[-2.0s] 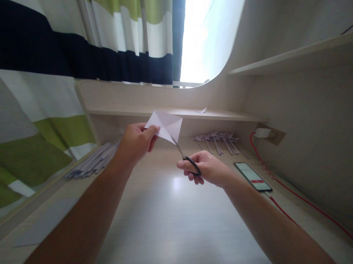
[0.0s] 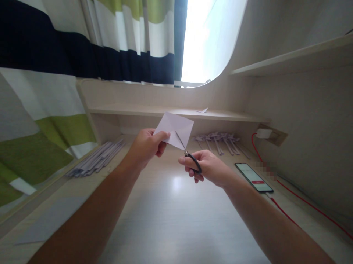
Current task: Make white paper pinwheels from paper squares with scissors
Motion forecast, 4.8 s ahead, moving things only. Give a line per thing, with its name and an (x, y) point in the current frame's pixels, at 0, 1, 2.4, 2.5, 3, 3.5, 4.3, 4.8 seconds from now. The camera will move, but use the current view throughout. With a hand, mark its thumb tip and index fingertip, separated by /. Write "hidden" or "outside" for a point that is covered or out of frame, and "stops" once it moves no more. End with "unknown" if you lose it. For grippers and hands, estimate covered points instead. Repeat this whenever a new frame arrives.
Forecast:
creased white paper square: (174, 130) (174, 127) (179, 147) (181, 141) (175, 134) (164, 124) (167, 127) (167, 128)
black-handled scissors: (188, 154) (187, 154) (204, 141) (208, 138) (203, 141) (194, 160) stops
left hand: (172, 135)/(165, 146) (170, 132)/(163, 143) (176, 139)/(173, 143) (177, 138)/(176, 140) (172, 136)/(168, 145) (160, 129)/(156, 136) (165, 132)/(161, 139) (164, 131)/(160, 141)
right hand: (177, 160)/(187, 171) (176, 163)/(187, 171) (190, 151)/(195, 155) (192, 147)/(198, 151) (192, 146)/(195, 154) (187, 170)/(195, 177) stops

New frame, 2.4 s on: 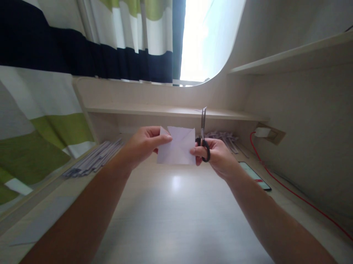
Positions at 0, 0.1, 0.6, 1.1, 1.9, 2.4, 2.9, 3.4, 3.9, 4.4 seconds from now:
creased white paper square: (177, 146) (179, 140) (173, 133) (162, 123) (165, 125) (165, 126) (165, 127) (170, 129) stops
black-handled scissors: (203, 139) (206, 137) (201, 139) (192, 159) (192, 159) (192, 159) (192, 158) (191, 156) stops
left hand: (174, 138)/(172, 142) (175, 137)/(175, 139) (171, 135)/(166, 144) (158, 128)/(154, 135) (163, 130)/(159, 138) (162, 130)/(158, 140) (162, 130)/(158, 140) (166, 132)/(161, 142) stops
right hand: (189, 150)/(193, 154) (191, 146)/(196, 150) (190, 145)/(193, 153) (185, 169)/(193, 176) (184, 170)/(193, 178) (184, 168)/(195, 178) (183, 169)/(195, 176) (183, 169)/(194, 174) stops

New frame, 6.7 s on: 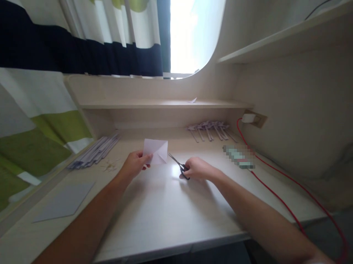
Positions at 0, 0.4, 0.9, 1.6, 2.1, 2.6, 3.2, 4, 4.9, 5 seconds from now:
creased white paper square: (156, 151) (159, 151) (165, 150) (169, 166) (167, 160) stops
black-handled scissors: (181, 166) (187, 167) (185, 174) stops
left hand: (156, 154)/(153, 158) (163, 156)/(159, 159) (173, 156)/(170, 156) (171, 166)/(170, 168) (171, 161)/(172, 160) (172, 161)/(173, 160) (174, 160)/(173, 158) (173, 161)/(173, 160) stops
right hand: (180, 179)/(189, 177) (186, 177)/(192, 175) (176, 161)/(176, 163) (182, 172)/(183, 176) (183, 172)/(179, 169) (181, 170)/(179, 172) (180, 169)/(181, 170) (181, 168)/(183, 165) stops

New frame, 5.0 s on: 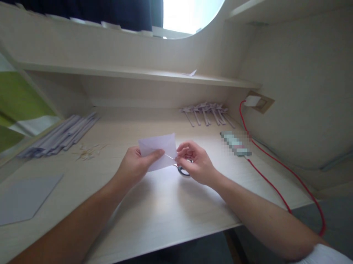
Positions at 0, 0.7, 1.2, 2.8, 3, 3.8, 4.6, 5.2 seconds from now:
creased white paper square: (158, 151) (148, 143) (148, 142) (137, 139) (136, 138) (133, 135) stops
black-handled scissors: (181, 167) (180, 166) (182, 166) (184, 146) (182, 153) (179, 164) stops
left hand: (166, 152)/(164, 153) (157, 143)/(154, 142) (156, 143)/(153, 141) (148, 137)/(144, 137) unknown
right hand: (177, 160)/(178, 153) (187, 169)/(189, 171) (188, 171)/(193, 171) (174, 158)/(184, 152) (172, 166)/(181, 162) (172, 178)/(182, 175) stops

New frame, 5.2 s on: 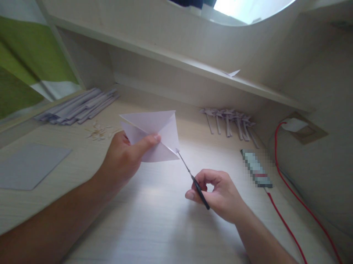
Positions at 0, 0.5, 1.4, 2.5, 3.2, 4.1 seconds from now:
creased white paper square: (153, 136) (153, 135) (170, 157) (178, 164) stops
black-handled scissors: (195, 181) (195, 180) (190, 181) (190, 190) stops
left hand: (161, 135)/(161, 134) (161, 135)/(161, 133) (174, 158)/(173, 162) (184, 166)/(178, 168) (181, 164)/(174, 168) (183, 168)/(178, 173)
right hand: (184, 195)/(197, 195) (183, 194)/(197, 194) (197, 189)/(199, 187) (187, 174)/(191, 175) (191, 183)/(188, 184) (191, 182)/(192, 181)

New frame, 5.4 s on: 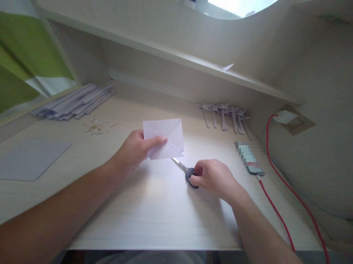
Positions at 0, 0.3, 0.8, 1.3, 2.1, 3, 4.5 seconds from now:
creased white paper square: (163, 139) (161, 136) (152, 127) (153, 129) (153, 129) (163, 139) (206, 63)
black-handled scissors: (187, 172) (189, 174) (197, 162) (194, 166) (194, 167) (187, 171) (221, 193)
left hand: (171, 139)/(169, 139) (168, 136)/(167, 135) (158, 125)/(158, 121) (159, 127)/(160, 122) (161, 129)/(161, 123) (168, 138)/(167, 140) (221, 81)/(207, 78)
right hand: (197, 178)/(197, 180) (198, 181)/(197, 183) (187, 177)/(199, 171) (184, 180)/(199, 174) (184, 181)/(201, 176) (191, 178)/(195, 178) (224, 92)/(225, 98)

